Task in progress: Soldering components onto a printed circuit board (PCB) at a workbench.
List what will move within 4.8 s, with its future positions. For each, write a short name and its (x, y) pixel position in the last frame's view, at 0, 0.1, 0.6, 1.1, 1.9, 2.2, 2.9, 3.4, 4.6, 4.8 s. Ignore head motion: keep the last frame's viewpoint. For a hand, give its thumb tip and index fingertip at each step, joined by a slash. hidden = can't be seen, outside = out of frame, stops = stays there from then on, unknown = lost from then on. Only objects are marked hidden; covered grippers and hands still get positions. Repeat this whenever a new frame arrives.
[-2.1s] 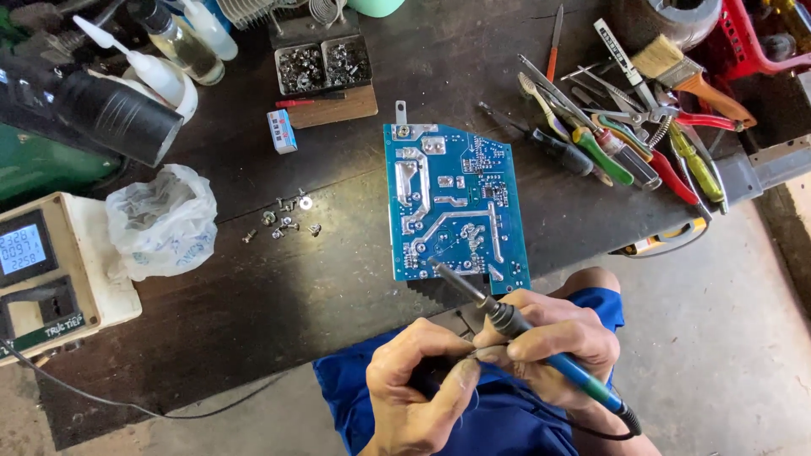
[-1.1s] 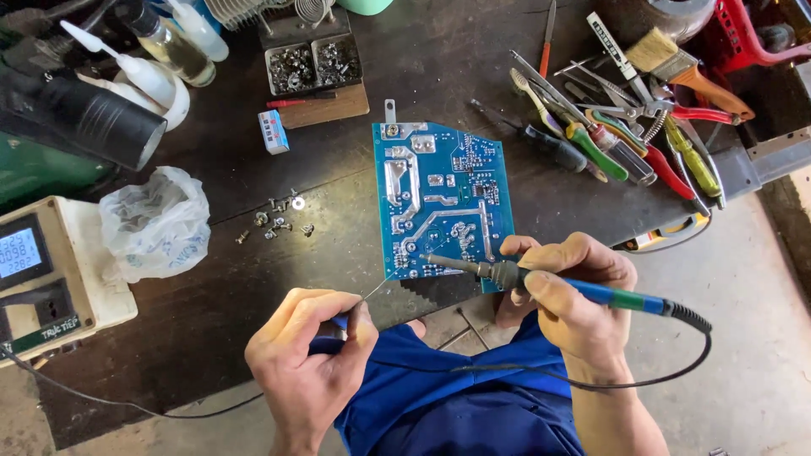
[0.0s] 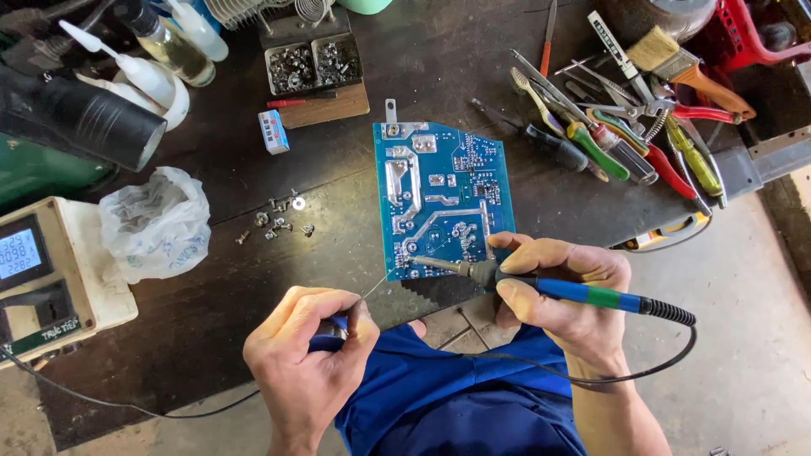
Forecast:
blue soldering iron: (542, 286) (542, 286) (540, 286) (540, 288) (546, 286) (542, 288) (549, 288) (554, 286) (625, 269) (628, 263)
small blue spool of solder wire: (329, 333) (329, 333) (329, 332) (329, 331) (325, 346) (328, 338) (335, 332) (335, 336) (433, 293) (427, 285)
left hand: (356, 304)/(361, 311) (356, 305)/(361, 309) (357, 307)/(362, 315) (357, 306)/(362, 311) (356, 320)/(359, 326) (361, 314)/(363, 316) (369, 309)/(372, 311) (365, 310)/(368, 312) (456, 260)/(456, 260) (453, 257)/(447, 252)
right hand: (502, 283)/(509, 266) (501, 284)/(507, 267) (503, 280)/(502, 269) (501, 289)/(504, 272) (508, 286)/(511, 271) (501, 286)/(505, 275) (501, 286)/(501, 272) (509, 285)/(511, 273) (574, 255)/(578, 253) (572, 250)/(578, 244)

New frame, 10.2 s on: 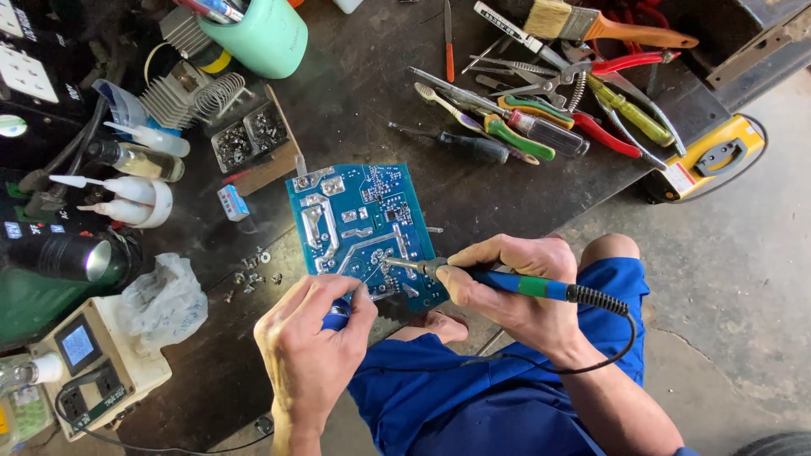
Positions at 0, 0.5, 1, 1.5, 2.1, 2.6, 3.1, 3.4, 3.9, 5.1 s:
blue soldering iron: (498, 280) (497, 282) (497, 282) (540, 291) (515, 287) (498, 285) (498, 290) (507, 285) (525, 280) (451, 283)
small blue spool of solder wire: (336, 314) (337, 313) (336, 311) (291, 344) (321, 331) (327, 330) (326, 331) (320, 330) (300, 361) (330, 390)
blue printed circuit board: (365, 238) (365, 238) (365, 238) (365, 238) (365, 238) (365, 238) (365, 238) (365, 238) (365, 238) (351, 254)
left hand: (357, 287)/(356, 291) (358, 286)/(358, 288) (359, 284)/(357, 286) (329, 311)/(322, 314) (350, 304)/(341, 302) (359, 305)/(344, 299) (358, 306)/(343, 298) (353, 304)/(339, 298) (331, 331)/(327, 328) (346, 348)/(341, 352)
right hand: (443, 271)/(451, 267) (443, 273)/(450, 268) (444, 272)/(449, 269) (479, 272)/(493, 271) (456, 276)/(467, 271) (446, 274)/(456, 273) (445, 277)/(457, 274) (453, 273)/(464, 267) (469, 265)/(481, 259) (414, 319)/(435, 271)

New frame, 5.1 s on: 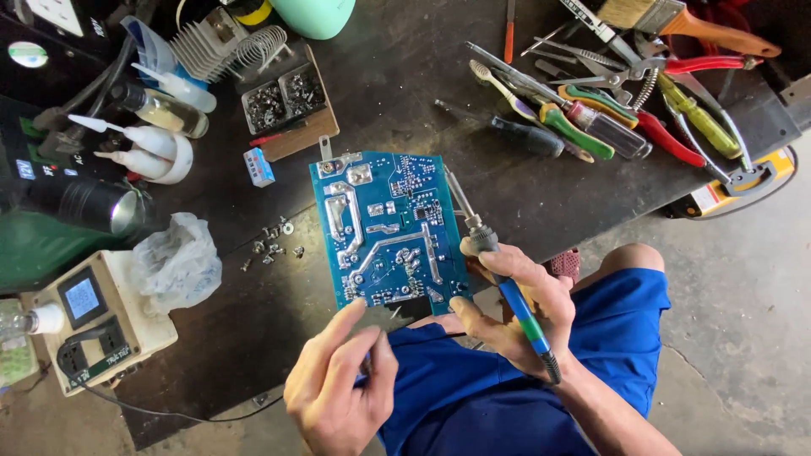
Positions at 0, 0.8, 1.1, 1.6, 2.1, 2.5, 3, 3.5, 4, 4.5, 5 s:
blue soldering iron: (499, 274) (585, 318) (555, 318) (533, 302) (525, 300) (529, 299) (527, 299) (525, 297) (525, 298) (524, 299) (514, 314)
small blue spool of solder wire: (361, 371) (361, 334) (368, 323) (372, 314) (371, 318) (373, 317) (372, 315) (372, 315) (373, 315) (374, 315) (364, 337)
left hand: (380, 329)/(375, 332) (381, 302)/(378, 305) (378, 292)/(378, 306) (387, 284)/(379, 293) (381, 291)/(379, 299) (381, 292)/(379, 303) (384, 289)/(380, 300) (382, 290)/(379, 301) (379, 290)/(380, 302) (380, 287)/(381, 300) (370, 302)/(378, 312)
right hand: (452, 307)/(485, 259) (553, 314)/(571, 295) (498, 305)/(511, 299) (476, 283)/(479, 273) (475, 282)/(476, 274) (478, 279)/(480, 273) (476, 279)/(477, 271) (473, 281)/(475, 272) (470, 282)/(472, 271) (468, 283)/(473, 272) (457, 293)/(459, 283)

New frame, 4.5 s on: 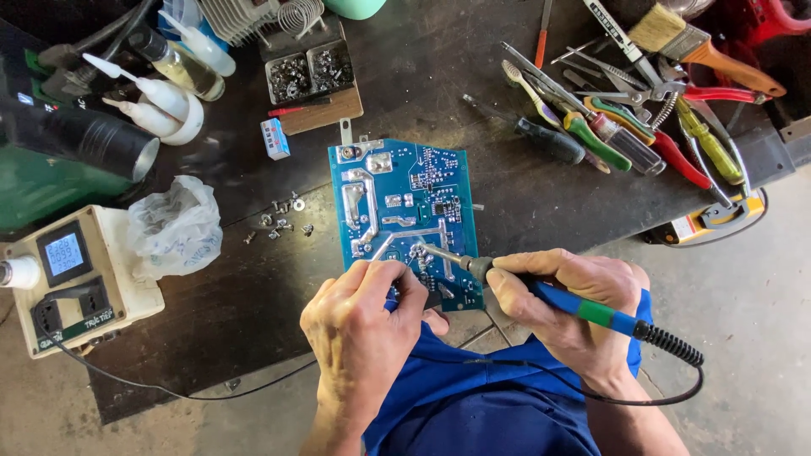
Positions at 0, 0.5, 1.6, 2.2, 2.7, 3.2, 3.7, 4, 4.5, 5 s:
blue soldering iron: (550, 294) (543, 307) (528, 323) (487, 361) (480, 364) (510, 360) (489, 356) (490, 356) (537, 340) (539, 328)
small blue spool of solder wire: (390, 300) (382, 321) (379, 321) (380, 320) (379, 321) (379, 321) (379, 321) (378, 321) (391, 309) hidden
right hand: (496, 274)/(499, 264) (486, 283)/(488, 273) (472, 291)/(480, 290) (454, 331)/(457, 322) (451, 348)/(446, 328) (474, 345)/(475, 328) (457, 355)/(456, 323) (459, 354)/(458, 321) (481, 317)/(505, 310) (486, 309)/(499, 294)

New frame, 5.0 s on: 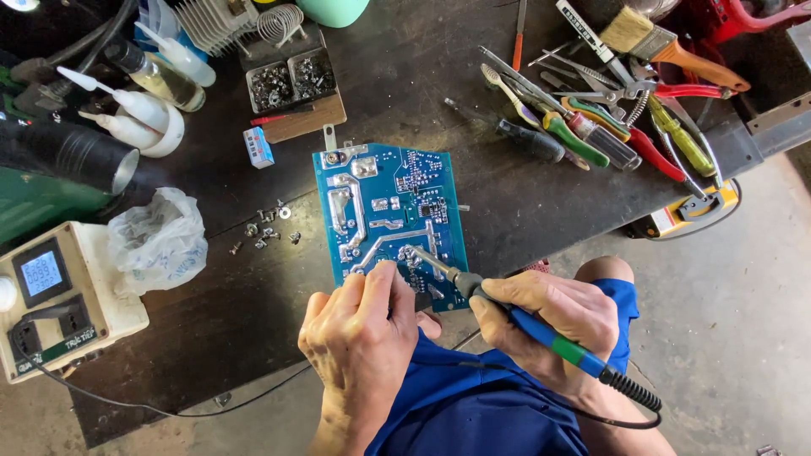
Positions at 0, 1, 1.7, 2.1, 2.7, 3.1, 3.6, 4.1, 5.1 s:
blue soldering iron: (526, 323) (522, 321) (571, 330) (483, 305) (490, 314) (531, 334) (564, 295) (576, 321) (510, 357)
small blue spool of solder wire: hidden hidden (369, 336) (361, 338) (395, 358) (421, 374) (373, 338) stops
left hand: (380, 273)/(389, 293) (387, 267)/(390, 273) (390, 302)/(379, 285) (387, 307)/(377, 287) (412, 320)/(416, 307) (463, 358)/(457, 339) (393, 302)/(389, 305) (392, 306)/(383, 309) (392, 309)/(380, 315)
right hand: (473, 307)/(486, 292) (472, 305)/(485, 288) (524, 309)/(548, 302) (436, 338)/(450, 309) (448, 325)/(462, 319) (497, 348)/(503, 348) (563, 317)/(555, 279) (524, 304)/(553, 299) (471, 347)/(477, 337)

